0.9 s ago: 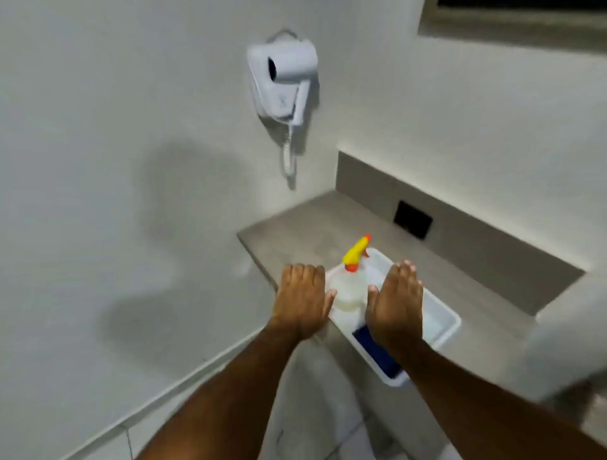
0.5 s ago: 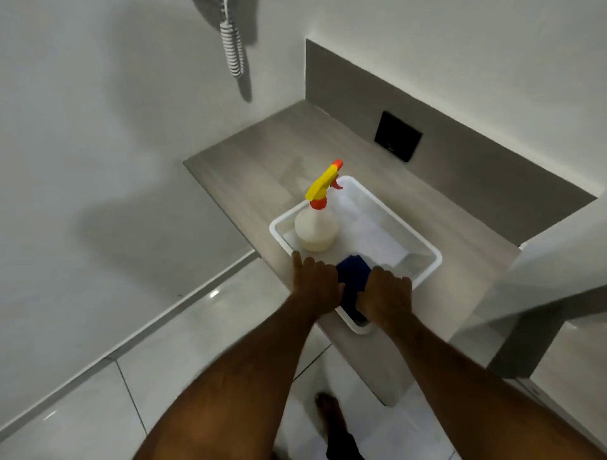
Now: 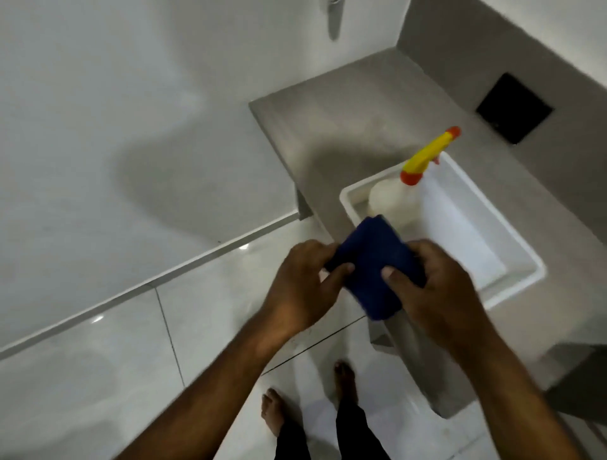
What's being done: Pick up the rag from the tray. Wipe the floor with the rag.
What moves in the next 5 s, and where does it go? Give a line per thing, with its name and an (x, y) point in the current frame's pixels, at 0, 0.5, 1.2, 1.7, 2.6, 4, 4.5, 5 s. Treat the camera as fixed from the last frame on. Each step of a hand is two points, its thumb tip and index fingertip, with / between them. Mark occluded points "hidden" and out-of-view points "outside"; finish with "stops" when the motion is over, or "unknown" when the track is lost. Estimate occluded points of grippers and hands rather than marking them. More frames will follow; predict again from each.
dark blue folded rag: (376, 266) (289, 335) (281, 330) (291, 307) (293, 338) (271, 326) (296, 343) (308, 314)
left hand: (350, 265)/(350, 254) (262, 346)/(243, 321) (273, 358)/(256, 321) stops
right hand: (383, 267)/(391, 256) (296, 334)/(294, 328) (284, 341)/(274, 332) (289, 320)/(286, 306) (287, 353)/(286, 333) (271, 339)/(262, 325) (286, 354)/(291, 336) (302, 318)/(313, 306)

